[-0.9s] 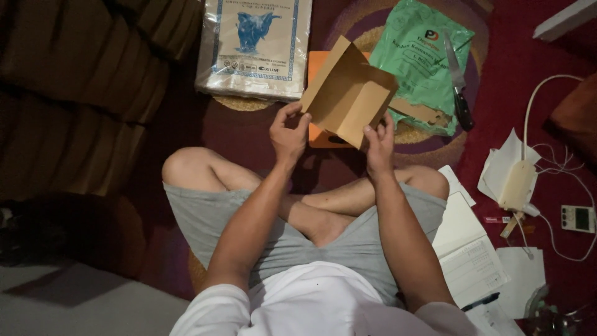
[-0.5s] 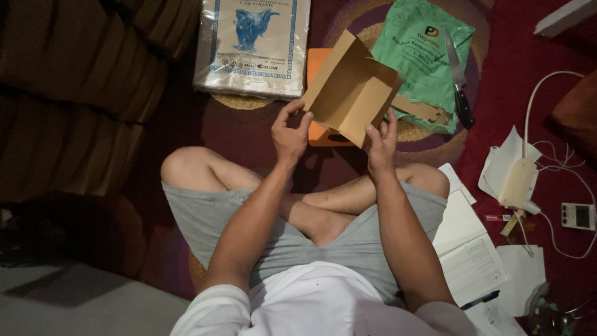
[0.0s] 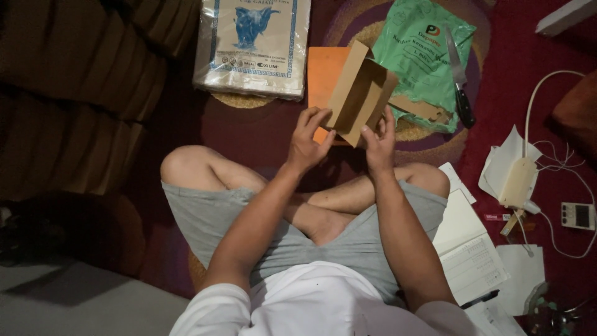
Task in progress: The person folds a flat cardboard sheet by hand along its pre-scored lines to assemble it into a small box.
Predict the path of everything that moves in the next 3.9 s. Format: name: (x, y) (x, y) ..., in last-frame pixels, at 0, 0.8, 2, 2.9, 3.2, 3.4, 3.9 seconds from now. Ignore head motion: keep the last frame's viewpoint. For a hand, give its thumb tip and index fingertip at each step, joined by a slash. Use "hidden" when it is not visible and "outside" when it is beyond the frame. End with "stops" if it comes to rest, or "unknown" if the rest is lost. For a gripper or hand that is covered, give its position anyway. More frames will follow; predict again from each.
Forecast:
brown cardboard box sheet: (360, 93) (357, 100) (342, 97) (342, 106) stops
left hand: (334, 130)/(330, 110) (344, 145)/(347, 131) (335, 135)/(333, 119) (339, 141)/(335, 126) stops
right hand: (360, 127)/(387, 104) (351, 132)/(378, 106) (340, 135)/(346, 126) (342, 133)/(345, 131) stops

